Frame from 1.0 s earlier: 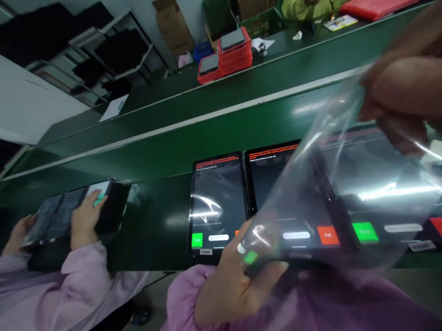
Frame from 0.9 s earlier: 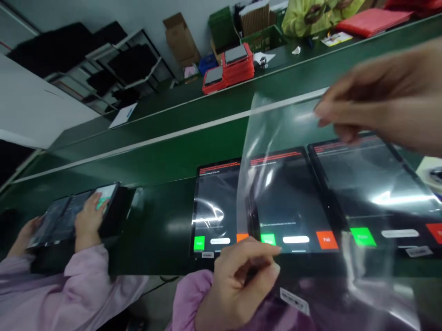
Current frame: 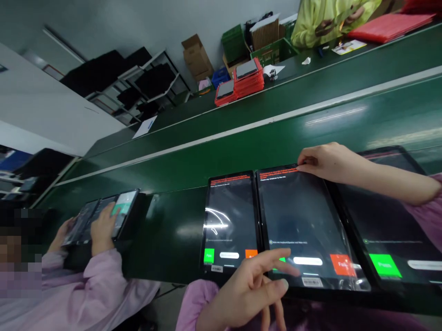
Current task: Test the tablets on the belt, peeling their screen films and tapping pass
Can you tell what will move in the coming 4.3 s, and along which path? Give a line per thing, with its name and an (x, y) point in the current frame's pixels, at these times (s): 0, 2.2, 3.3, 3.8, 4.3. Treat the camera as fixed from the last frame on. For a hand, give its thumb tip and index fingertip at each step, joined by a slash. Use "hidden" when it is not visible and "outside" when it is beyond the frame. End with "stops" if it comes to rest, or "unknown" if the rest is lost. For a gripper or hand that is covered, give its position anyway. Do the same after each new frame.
left hand: (286, 289)/(293, 255) (202, 199)/(202, 191) (224, 206)/(231, 202) (214, 193)/(209, 187) (205, 208)/(211, 208)
right hand: (300, 165)/(299, 165) (354, 185)/(340, 165) (424, 190)/(435, 182) (402, 222)/(404, 214) (345, 200)/(327, 187)

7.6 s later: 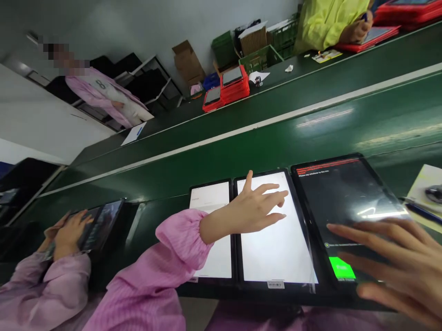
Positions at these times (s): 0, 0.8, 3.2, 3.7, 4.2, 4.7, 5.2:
black tray with three tablets: (273, 232) (273, 232) (261, 232) (257, 179) (254, 143) (267, 141) (267, 141)
clear screen film with label: (274, 234) (274, 234) (260, 232) (256, 179) (254, 144) (266, 139) (266, 139)
left hand: (282, 214)/(290, 199) (181, 234)/(178, 238) unknown
right hand: (356, 276)/(330, 260) (313, 183)/(306, 176) (375, 178)/(372, 150) unknown

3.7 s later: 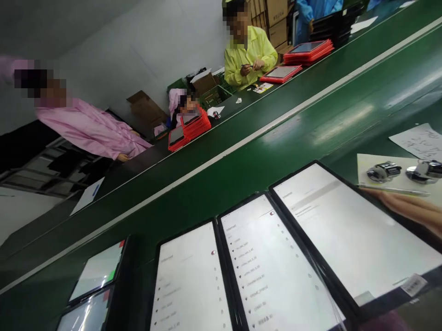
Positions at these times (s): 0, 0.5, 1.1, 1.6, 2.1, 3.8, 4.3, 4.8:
black tray with three tablets: (239, 208) (226, 171) (262, 153) stops
clear screen film with label: (239, 207) (227, 171) (237, 164) stops
clear screen film with label: hidden (319, 230) (319, 230) (319, 230) hidden (303, 218) (237, 236) (237, 236)
clear screen film with label: hidden (256, 246) (256, 246) (256, 246) (256, 246) (267, 326) outside (255, 258)

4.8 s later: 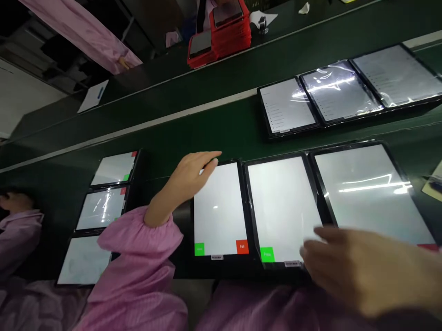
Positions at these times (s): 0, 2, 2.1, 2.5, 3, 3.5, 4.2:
clear screen film with label: (220, 211) (199, 243) (197, 234) (216, 214) (204, 210) (209, 150) (219, 163)
left hand: (216, 163)/(222, 162) (121, 286)/(129, 286) (125, 253)/(134, 256) (203, 179)/(211, 167) (191, 165)/(204, 170) (169, 177)/(187, 171) (214, 270)/(188, 250)

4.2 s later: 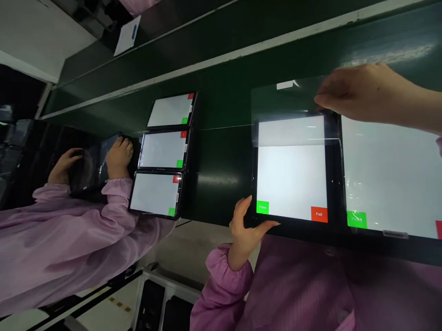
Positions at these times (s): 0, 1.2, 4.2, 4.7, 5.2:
clear screen film with label: (290, 112) (286, 164) stops
left hand: (276, 223)/(249, 198) (265, 234)/(253, 214) (225, 179)/(248, 165) unknown
right hand: (316, 100)/(320, 102) (434, 264)/(397, 231) unknown

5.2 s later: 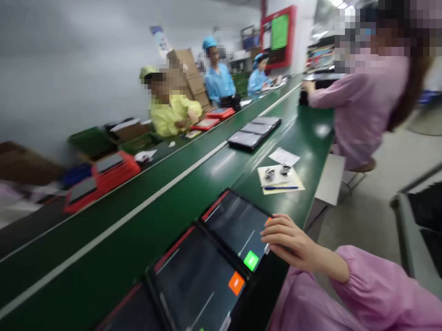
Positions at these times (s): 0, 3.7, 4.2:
clear screen film with label: (128, 314) hidden outside
black tablet: (128, 314) hidden outside
right hand: (271, 244)/(262, 241) (191, 227)/(203, 223) (209, 221)/(215, 217)

